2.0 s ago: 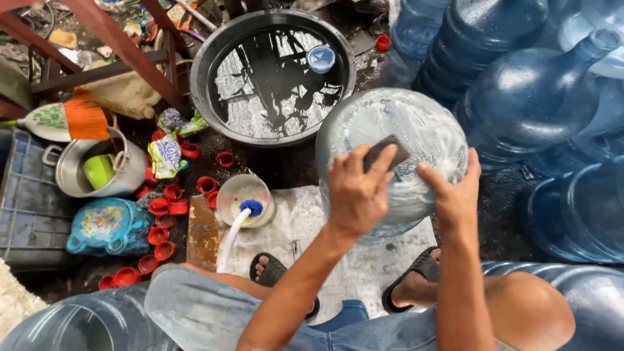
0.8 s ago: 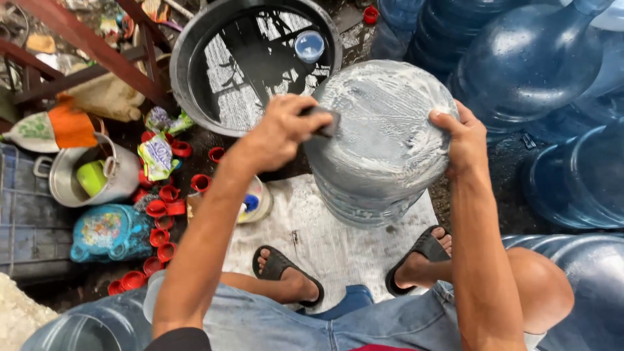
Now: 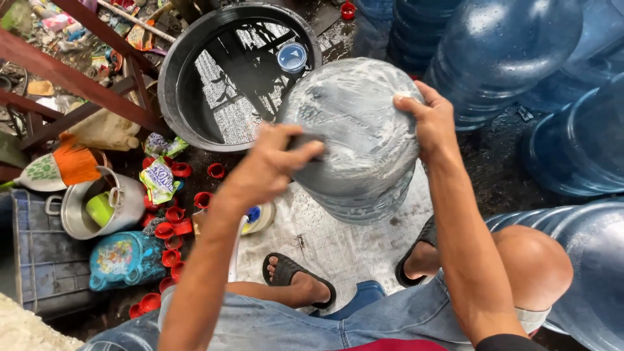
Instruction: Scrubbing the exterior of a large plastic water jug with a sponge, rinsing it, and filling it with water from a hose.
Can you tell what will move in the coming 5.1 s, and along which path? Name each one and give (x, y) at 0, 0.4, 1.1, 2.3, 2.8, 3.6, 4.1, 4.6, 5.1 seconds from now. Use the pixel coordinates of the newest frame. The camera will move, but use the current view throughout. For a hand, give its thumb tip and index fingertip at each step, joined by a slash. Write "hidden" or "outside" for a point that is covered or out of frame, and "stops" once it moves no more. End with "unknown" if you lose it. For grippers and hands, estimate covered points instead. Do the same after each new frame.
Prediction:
large clear plastic water jug: (353, 139) (357, 139) (367, 149) (363, 135) (365, 130) (370, 122) (368, 122) (373, 127) (383, 129)
dark scrubbing sponge: (309, 146) (342, 155) (333, 161) (285, 128) (293, 121) (294, 127) (325, 155) (344, 163) (299, 129)
left hand: (294, 166)/(320, 151) (332, 170)/(355, 156) (311, 170)/(341, 156) (287, 149)/(291, 126) (301, 139)/(294, 114) (307, 143)/(292, 126) (347, 162)/(320, 151) (362, 172)/(345, 160) (302, 141)/(286, 123)
right hand: (395, 101)/(412, 80) (401, 102)/(417, 81) (406, 113)/(412, 89) (409, 92)/(419, 78) (408, 100)/(429, 77) (416, 94)/(442, 74) (409, 96)/(439, 76) (416, 99)/(443, 76) (433, 112)/(456, 86)

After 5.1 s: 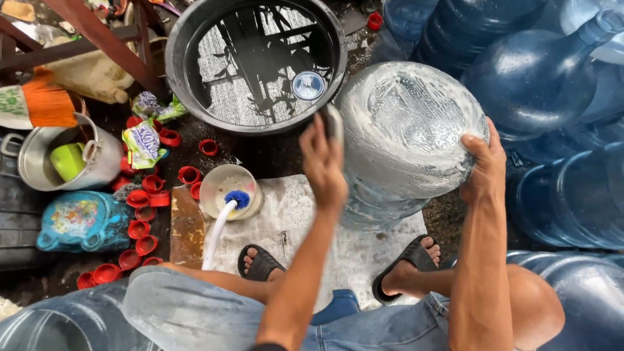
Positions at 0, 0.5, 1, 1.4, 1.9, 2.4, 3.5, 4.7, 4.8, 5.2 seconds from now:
large clear plastic water jug: (406, 144) (404, 141) (393, 136) (393, 136) (387, 136) (387, 139) (402, 141) (390, 145) (393, 145) (397, 151)
dark scrubbing sponge: (331, 124) (328, 105) (358, 128) (372, 136) (398, 140) (346, 101) (377, 119) (369, 144) (324, 103) (323, 135)
left hand: (333, 137)/(317, 115) (328, 117)/(318, 93) (368, 144)/(368, 121) (384, 154)/(389, 127) (408, 154)/(426, 130) (354, 115)/(368, 96) (382, 137)/(388, 107) (375, 162)/(382, 138) (328, 117)/(324, 91) (336, 153)/(316, 130)
right hand: (464, 139)/(486, 119) (467, 133)/(480, 108) (450, 124)/(474, 105) (449, 124)/(476, 107) (438, 122)/(470, 107) (437, 122)/(469, 106) (454, 119)/(486, 114) (445, 121)/(463, 103) (447, 122)/(464, 101) (458, 139)/(463, 110)

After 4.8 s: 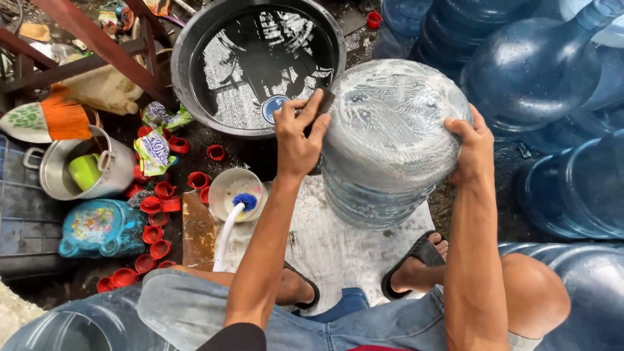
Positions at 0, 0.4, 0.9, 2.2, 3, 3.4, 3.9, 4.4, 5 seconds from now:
large clear plastic water jug: (392, 142) (396, 148) (396, 138) (393, 139) (405, 137) (404, 139) (405, 135) (412, 139) (405, 141)
dark scrubbing sponge: (320, 105) (321, 136) (313, 119) (318, 131) (425, 137) (346, 91) (349, 120) (342, 151) (338, 146)
left hand: (325, 118)/(319, 93) (334, 153)/(313, 132) (323, 132)/(303, 117) (332, 144)/(318, 122) (435, 158)/(428, 127) (350, 105)/(347, 82) (357, 135)/(344, 111) (350, 167)/(335, 142) (347, 161)/(329, 136)
right hand: (443, 117)/(460, 96) (455, 133)/(460, 104) (453, 120)/(469, 98) (445, 120)/(469, 99) (460, 132)/(484, 123) (461, 125)/(485, 109) (461, 123)/(482, 104) (470, 128)/(490, 107) (461, 132)/(481, 106)

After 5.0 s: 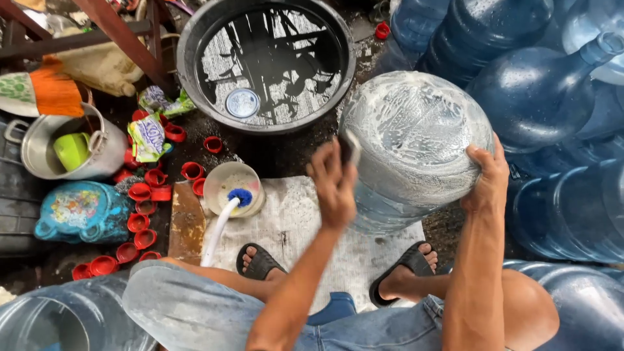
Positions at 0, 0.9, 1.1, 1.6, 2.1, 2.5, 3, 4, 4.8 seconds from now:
large clear plastic water jug: (412, 151) (402, 156) (397, 150) (390, 152) (388, 150) (392, 145) (392, 143) (405, 142) (398, 143)
dark scrubbing sponge: (349, 149) (368, 160) (348, 100) (375, 153) (431, 177) (413, 190) (367, 182) (336, 112) (374, 128)
left hand: (356, 165)/(341, 138) (365, 169)/(370, 144) (349, 117)/(352, 90) (374, 173)/(388, 144) (432, 195)/(440, 170) (421, 203)/(415, 189) (387, 191)/(354, 177) (338, 123)/(322, 101) (369, 145)/(386, 128)
right hand: (469, 147)/(489, 125) (461, 147)/(474, 119) (457, 142)/(472, 117) (448, 134)/(463, 112) (438, 132)/(460, 115) (440, 132)/(471, 118) (440, 130)/(474, 118) (455, 137)/(484, 127) (450, 134)/(474, 115)

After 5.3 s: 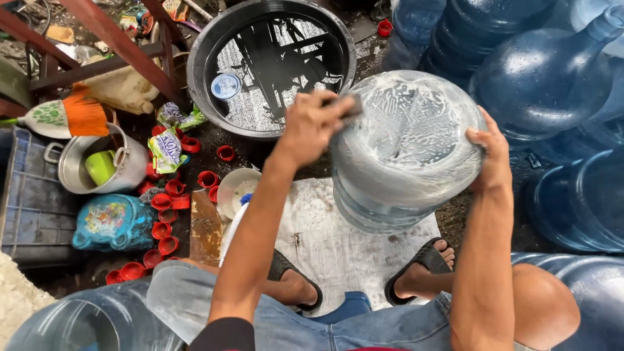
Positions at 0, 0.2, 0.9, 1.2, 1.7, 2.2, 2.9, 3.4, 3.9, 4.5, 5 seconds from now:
large clear plastic water jug: (405, 150) (407, 151) (365, 154) (338, 161) (376, 201) (389, 198) (388, 190) (388, 188) (389, 188) (375, 188) (369, 184)
dark scrubbing sponge: (346, 106) (329, 108) (287, 152) (264, 175) (293, 222) (306, 217) (329, 169) (343, 206) (339, 174) (336, 169) (299, 167)
left hand: (344, 120)/(357, 101) (330, 117)/(324, 96) (290, 141)/(300, 136) (269, 161)/(279, 149) (288, 198)/(310, 194) (307, 214)/(305, 214) (344, 176)/(331, 152) (353, 210)/(344, 189) (348, 182)/(340, 154) (344, 180)/(343, 151) (307, 175)/(299, 148)
right hand: (466, 135)/(475, 105) (476, 128)/(474, 103) (421, 141)/(428, 106) (410, 160)/(397, 135) (335, 200)/(354, 160) (339, 193)/(335, 181) (367, 183)/(368, 168) (367, 175)/(368, 161) (400, 179)/(412, 166) (449, 174)/(444, 180) (440, 164)/(447, 159)

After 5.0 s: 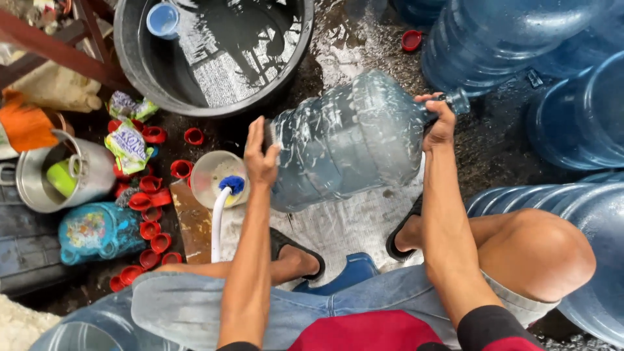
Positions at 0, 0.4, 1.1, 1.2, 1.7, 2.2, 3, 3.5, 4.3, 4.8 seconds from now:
large clear plastic water jug: (351, 141) (344, 147) (335, 155) (332, 156) (335, 156) (319, 151) (328, 158) (299, 165) (332, 130) (371, 130)
dark scrubbing sponge: (267, 139) (335, 185) (337, 124) (333, 96) (319, 116) (295, 122) (305, 111) (280, 172) (359, 130) (334, 155)
left hand: (278, 146)/(262, 117) (347, 183)/(337, 156) (349, 130)/(337, 99) (341, 104)/(334, 78) (330, 127)/(316, 89) (308, 135)/(296, 90) (319, 125)/(307, 83) (295, 178)/(268, 142) (378, 141)/(374, 95) (347, 160)/(325, 130)
right hand: (427, 103)/(435, 96) (440, 114)/(442, 114) (430, 125)/(440, 122) (427, 124)/(437, 118) (426, 120)/(436, 115) (387, 134)/(390, 120) (366, 123)/(388, 119) (273, 151)/(294, 127) (384, 95)/(399, 82) (473, 90)/(489, 84)

